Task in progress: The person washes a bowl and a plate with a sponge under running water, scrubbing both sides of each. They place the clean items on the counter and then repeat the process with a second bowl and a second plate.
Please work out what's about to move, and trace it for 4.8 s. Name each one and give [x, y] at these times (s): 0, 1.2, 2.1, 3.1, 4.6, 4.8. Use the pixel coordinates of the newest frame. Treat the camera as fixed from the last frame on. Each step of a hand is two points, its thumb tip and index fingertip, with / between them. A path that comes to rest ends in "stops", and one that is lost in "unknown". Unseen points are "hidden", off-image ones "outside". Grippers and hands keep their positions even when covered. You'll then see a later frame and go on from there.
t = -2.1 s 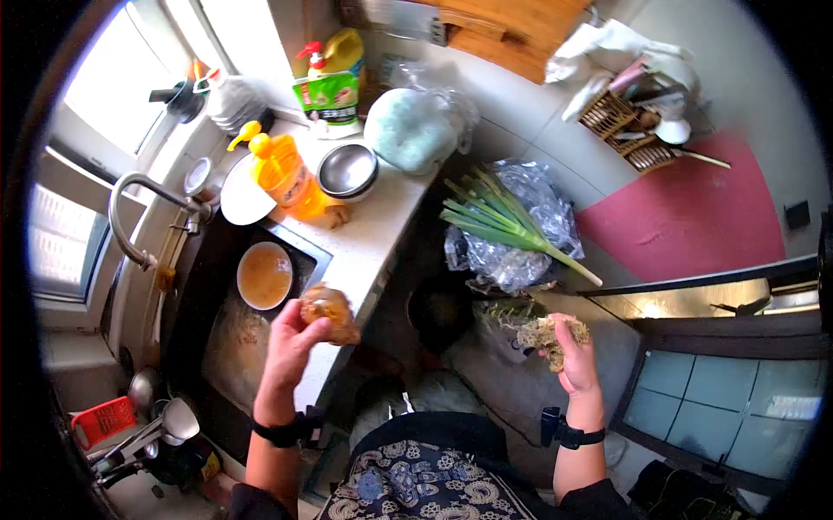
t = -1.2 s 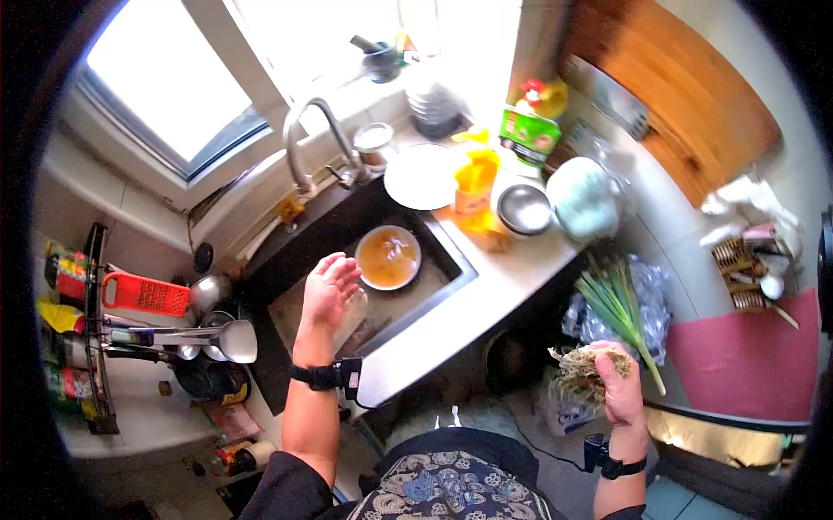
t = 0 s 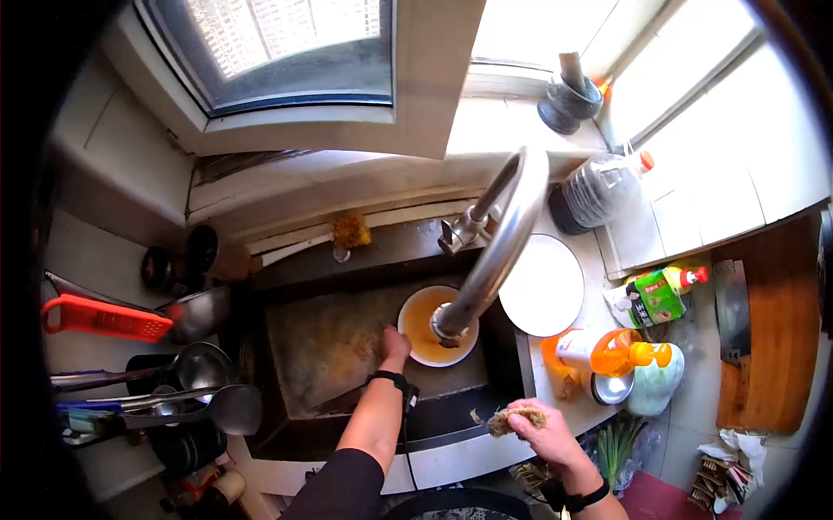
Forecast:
fibrous loofah sponge: [514, 420] [483, 337] [429, 258] [422, 371] [403, 385] [389, 358]
white shallow bowl: [437, 326] [427, 335] [409, 350] [380, 352] [408, 382] [420, 403]
metal faucet handle: [446, 234] [446, 234] [428, 255] hidden [462, 247] [462, 247]
left hand: [403, 333]/[396, 330] [397, 354]/[391, 353] [388, 388]/[391, 369] [352, 372]/[361, 360] [355, 375]/[376, 365] [367, 387]/[382, 376]
right hand: [510, 418]/[510, 412] [478, 332]/[478, 335] [425, 268]/[434, 230] [427, 387]/[410, 375] [412, 406]/[398, 388] [410, 374]/[395, 353]

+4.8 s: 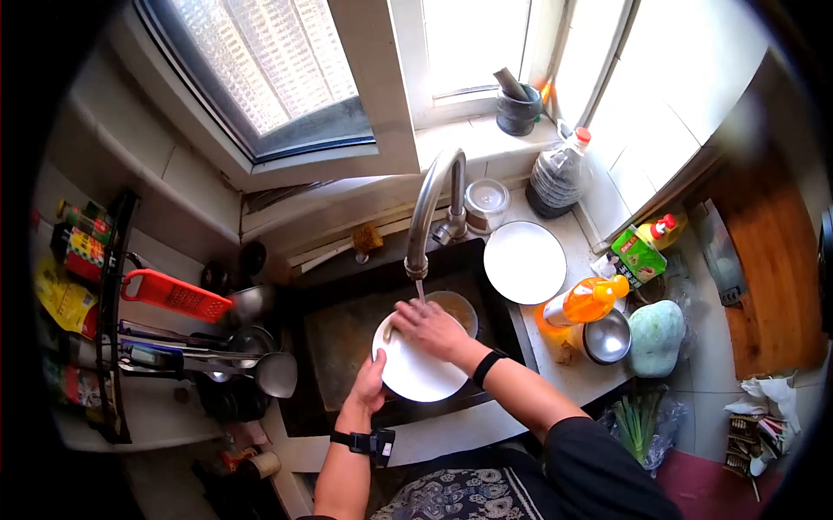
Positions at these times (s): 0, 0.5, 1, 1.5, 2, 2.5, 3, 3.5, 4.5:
fibrous loofah sponge: [396, 322] [391, 368] [448, 353] [468, 306] [454, 287] [431, 278] [403, 318] [477, 301] [445, 360]
white shallow bowl: [420, 356] [406, 321] [423, 320] [421, 314] [421, 326] [416, 326] [422, 323] [420, 312] [419, 326]
left hand: [379, 346]/[394, 343] [360, 333]/[382, 326] [382, 325]/[405, 320] [386, 314]/[404, 313] [400, 335]/[396, 313] [401, 334]/[396, 315] [397, 326]/[402, 309] [387, 329]/[392, 314] [380, 327]/[403, 322]
right hand: [412, 335]/[400, 318] [403, 384]/[382, 363] [455, 362]/[448, 357] [446, 314]/[443, 309] [447, 286]/[451, 284] [421, 289]/[422, 282] [400, 323]/[398, 306] [455, 303]/[453, 294] [452, 362]/[430, 353]

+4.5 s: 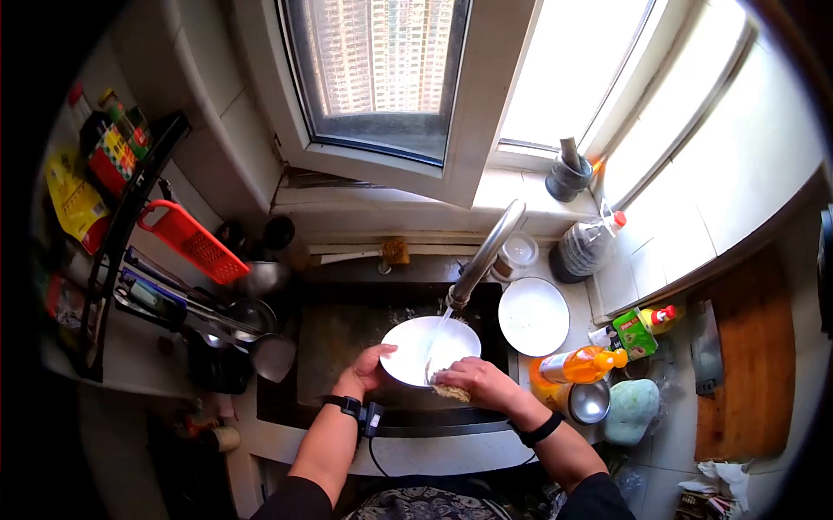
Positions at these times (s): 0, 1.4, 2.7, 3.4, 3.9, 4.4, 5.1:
fibrous loofah sponge: [450, 387] [470, 279] hidden outside [482, 507] [490, 415] [503, 413]
white shallow bowl: [431, 350] [314, 360] hidden outside outside hidden hidden
left hand: [392, 341]/[413, 341] [326, 379]/[321, 353] unknown
right hand: [456, 390]/[439, 377] [451, 284]/[453, 284] [405, 491]/[399, 480] outside [476, 510]/[474, 498] [489, 413]/[488, 399] [501, 417]/[502, 405]

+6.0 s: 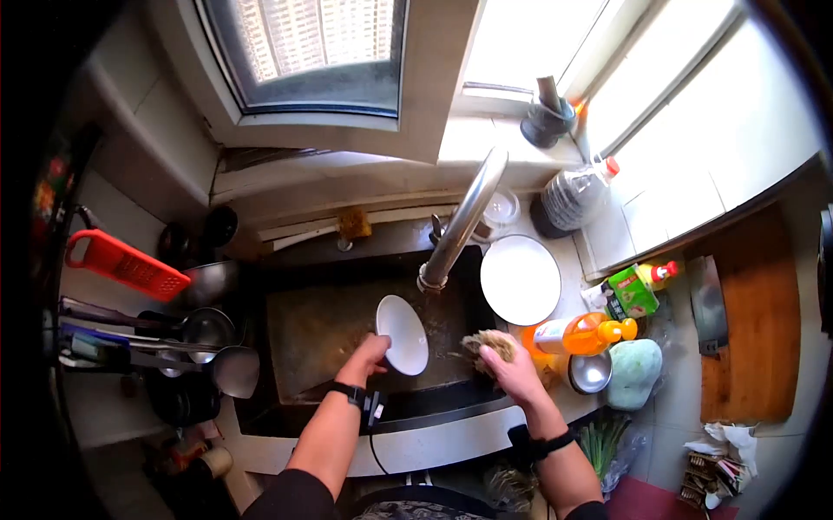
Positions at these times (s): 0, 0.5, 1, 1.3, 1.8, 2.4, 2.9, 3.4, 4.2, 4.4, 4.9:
fibrous loofah sponge: [488, 348] [429, 239] [426, 242] [424, 261] [420, 294] [415, 332] [419, 327] [401, 361] [425, 359] [433, 357] [424, 296]
white shallow bowl: [402, 334] [386, 337] [393, 327] [395, 323] [395, 318] [386, 320] [388, 313] [405, 315] [412, 323] stops
metal faucet handle: [436, 229] [420, 249] [425, 241] [425, 236] hidden hidden hidden hidden [449, 237] stops
left hand: [389, 343]/[391, 342] [358, 371]/[364, 351] [371, 364]/[376, 346] [373, 361]/[379, 343] [374, 357]/[380, 339] [355, 340]/[373, 334] [364, 335]/[375, 322] [379, 347]/[393, 330] [378, 346]/[400, 329] [381, 335]/[402, 319] [376, 327]/[397, 316]
right hand: [483, 350]/[483, 335] [422, 245]/[428, 226] [429, 260]/[430, 224] [433, 259]/[430, 229] [438, 262]/[434, 232] [423, 348]/[416, 332] [426, 357]/[420, 351] [411, 382]/[398, 372] [436, 378]/[426, 369] [443, 383]/[434, 373] [415, 296]/[414, 287]

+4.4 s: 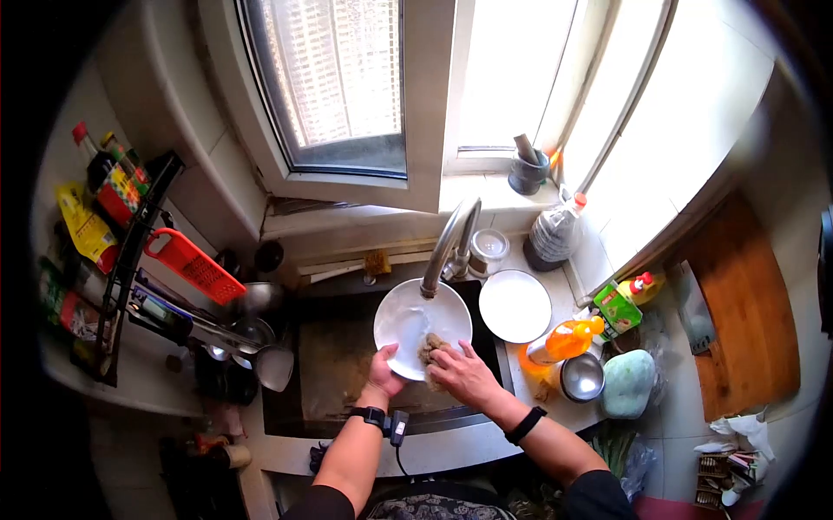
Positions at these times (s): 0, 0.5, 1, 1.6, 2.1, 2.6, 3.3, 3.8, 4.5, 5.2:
fibrous loofah sponge: [433, 355] [430, 315] [432, 351] [462, 319] [430, 308] [397, 326] [482, 325] [454, 315] [421, 317] [450, 356]
white shallow bowl: [422, 329] [422, 331] [412, 334] [420, 343] [409, 341] [398, 323] [435, 318] [417, 338] [413, 340] [413, 347]
left hand: [395, 343]/[412, 334] [391, 334]/[408, 329] [377, 318]/[401, 323] [392, 345]/[398, 330] [393, 340]/[395, 328] [359, 327]/[373, 316] [417, 313]/[422, 297] [385, 327]/[400, 320] [389, 339]/[403, 333] [379, 325]/[416, 336]
right hand: [442, 377]/[434, 367] [422, 314]/[422, 308] [432, 360]/[427, 350] [455, 317]/[457, 314] [422, 307]/[425, 295] [411, 353]/[403, 338] [474, 316]/[465, 319] [448, 320]/[451, 316] [420, 325]/[420, 311] [441, 367]/[436, 351]

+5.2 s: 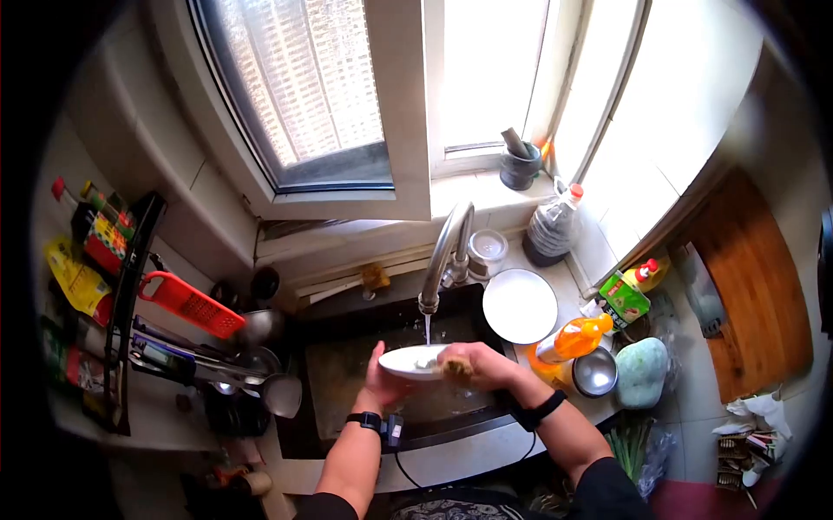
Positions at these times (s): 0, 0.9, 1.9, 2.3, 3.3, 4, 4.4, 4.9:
fibrous loofah sponge: [457, 369] [431, 283] [445, 379] [406, 482] [402, 506] [468, 427] [472, 394] [476, 361]
white shallow bowl: [419, 363] [411, 355] [354, 486] outside outside hidden hidden hidden
white plate with dark rim: [519, 305] [519, 305] [519, 305] [519, 305] [519, 305] [519, 305] [511, 311] [502, 317]
metal faucet handle: [448, 277] [431, 287] hidden hidden hidden [443, 277] stops
left hand: [383, 342]/[421, 350] [387, 371]/[389, 361] [319, 498]/[320, 478] unknown
right hand: [448, 381]/[442, 366] [430, 301]/[432, 276] [435, 384]/[431, 382] [405, 480]/[400, 475] [395, 509]/[386, 496] [481, 407]/[478, 409] unknown

